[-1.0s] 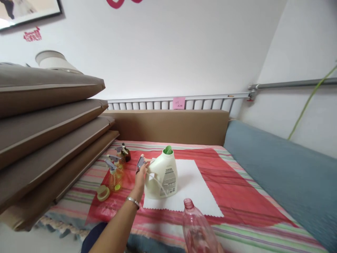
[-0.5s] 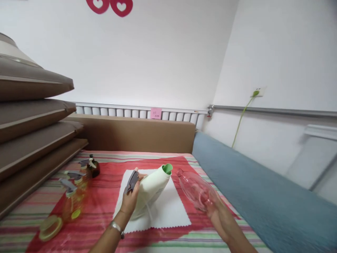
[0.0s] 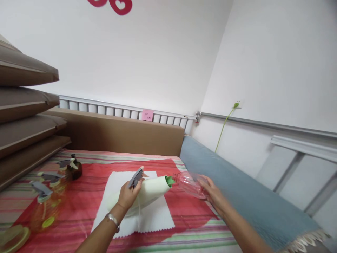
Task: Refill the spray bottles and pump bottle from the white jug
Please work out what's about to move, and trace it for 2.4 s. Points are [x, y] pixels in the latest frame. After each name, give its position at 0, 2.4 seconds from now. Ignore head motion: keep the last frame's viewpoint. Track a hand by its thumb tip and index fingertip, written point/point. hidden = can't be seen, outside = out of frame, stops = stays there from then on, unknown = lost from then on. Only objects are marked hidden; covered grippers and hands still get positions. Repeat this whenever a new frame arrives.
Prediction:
white jug with green spout: [145, 192] [121, 194]
clear pink bottle: [191, 185] [155, 232]
grey trigger spray head with tube: [136, 177] [94, 181]
left hand: [142, 180]/[143, 176] [100, 182]/[108, 181]
right hand: [198, 178]/[198, 176] [167, 222]/[155, 222]

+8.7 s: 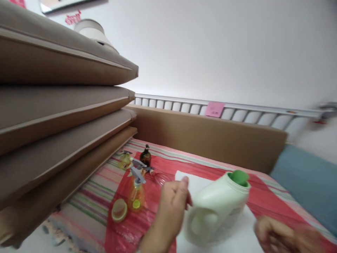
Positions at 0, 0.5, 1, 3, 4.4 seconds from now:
grey trigger spray head with tube: [148, 170] [148, 170] [148, 170] [148, 170] [158, 152]
left hand: [183, 175]/[189, 205] [177, 208]/[184, 214] unknown

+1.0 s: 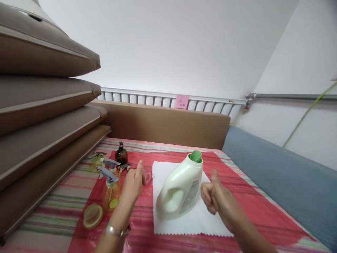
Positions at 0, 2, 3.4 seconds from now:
grey trigger spray head with tube: [124, 167] [124, 167] [131, 150]
right hand: [220, 180]/[218, 211] [165, 173]/[164, 197] [136, 182]/[150, 168]

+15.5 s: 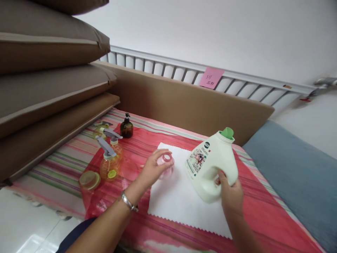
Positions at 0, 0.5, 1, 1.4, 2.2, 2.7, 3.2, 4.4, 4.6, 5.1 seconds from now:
white jug with green spout: [212, 167] [203, 167] stops
clear pink bottle: [166, 167] [144, 156] [143, 153] [155, 167] [173, 186] [166, 188] [169, 188] stops
grey trigger spray head with tube: [153, 171] [153, 171] [149, 174] [219, 182] [210, 169] [180, 168] [179, 166] [182, 174] [180, 170] [181, 169]
left hand: [172, 163]/[172, 155] [148, 144]/[146, 138] [146, 142]/[146, 137] [163, 157]/[162, 151] [182, 188]/[182, 176] [177, 181]/[176, 165] [180, 182]/[182, 173] [180, 189]/[181, 180] [181, 190]/[182, 181] [180, 188]/[182, 178]
right hand: [218, 172]/[220, 178] [167, 171]/[170, 169] [147, 166]/[150, 168] [211, 177]/[219, 176] [208, 168]/[213, 164] [180, 166]/[180, 164] [182, 168]/[181, 166] [175, 178]/[179, 172] [174, 179]/[178, 172] [177, 178]/[178, 172]

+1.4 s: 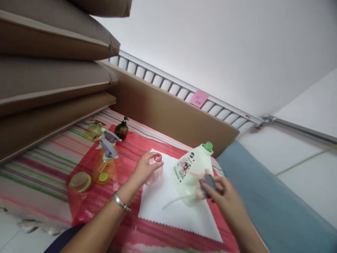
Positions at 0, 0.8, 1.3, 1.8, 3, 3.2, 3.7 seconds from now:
clear pink bottle: [154, 171] [165, 189] [160, 191] stops
grey trigger spray head with tube: [208, 185] [206, 174] [179, 172] [179, 171] [177, 178] [175, 175] [176, 174]
left hand: [162, 162]/[161, 157] [173, 191]/[174, 181] [170, 185]/[170, 170] [172, 186]/[174, 177] [172, 192]/[173, 185] [173, 193]/[174, 185] [172, 191]/[174, 183]
right hand: [201, 181]/[205, 181] [201, 173]/[205, 171] [177, 171]/[177, 169] [178, 172]/[177, 171] [169, 182]/[172, 177] [169, 182]/[171, 177] [172, 182]/[171, 177]

